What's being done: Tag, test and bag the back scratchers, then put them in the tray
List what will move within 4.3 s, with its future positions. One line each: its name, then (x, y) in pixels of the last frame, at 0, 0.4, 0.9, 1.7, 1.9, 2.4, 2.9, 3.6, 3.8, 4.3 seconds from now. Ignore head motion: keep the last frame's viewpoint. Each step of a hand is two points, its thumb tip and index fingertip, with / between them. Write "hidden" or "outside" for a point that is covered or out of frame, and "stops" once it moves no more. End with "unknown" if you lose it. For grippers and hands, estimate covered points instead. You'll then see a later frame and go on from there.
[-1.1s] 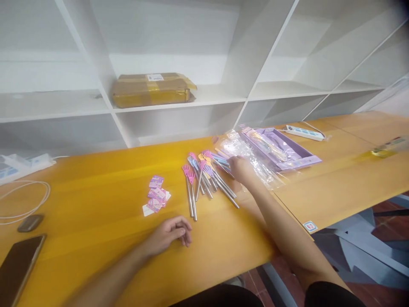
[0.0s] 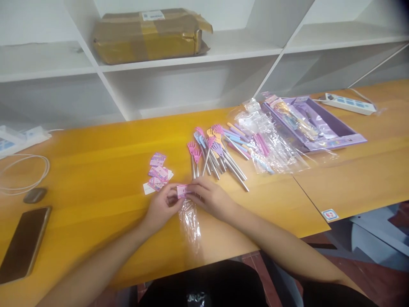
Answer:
clear plastic bag: (190, 222) (192, 229) (164, 238) (157, 249) (163, 245) (180, 223) (279, 117) hidden hidden hidden
pink paper tag: (182, 191) (186, 194) (188, 196) (188, 175) (160, 183) stops
left hand: (185, 199)/(183, 188) (187, 203)/(185, 188) (184, 202)/(184, 192) (184, 207)/(188, 200) (182, 200)/(185, 191) (175, 193)/(170, 176) (181, 201)/(183, 187) (182, 204)/(187, 195) stops
right hand: (189, 196)/(186, 191) (192, 197)/(192, 200) (200, 187)/(193, 190) (192, 170)/(193, 174) (186, 170)/(185, 168) (183, 215)/(184, 201) (295, 118)/(289, 124) (231, 145)/(234, 145) (230, 145)/(233, 147) (237, 146)/(239, 144)

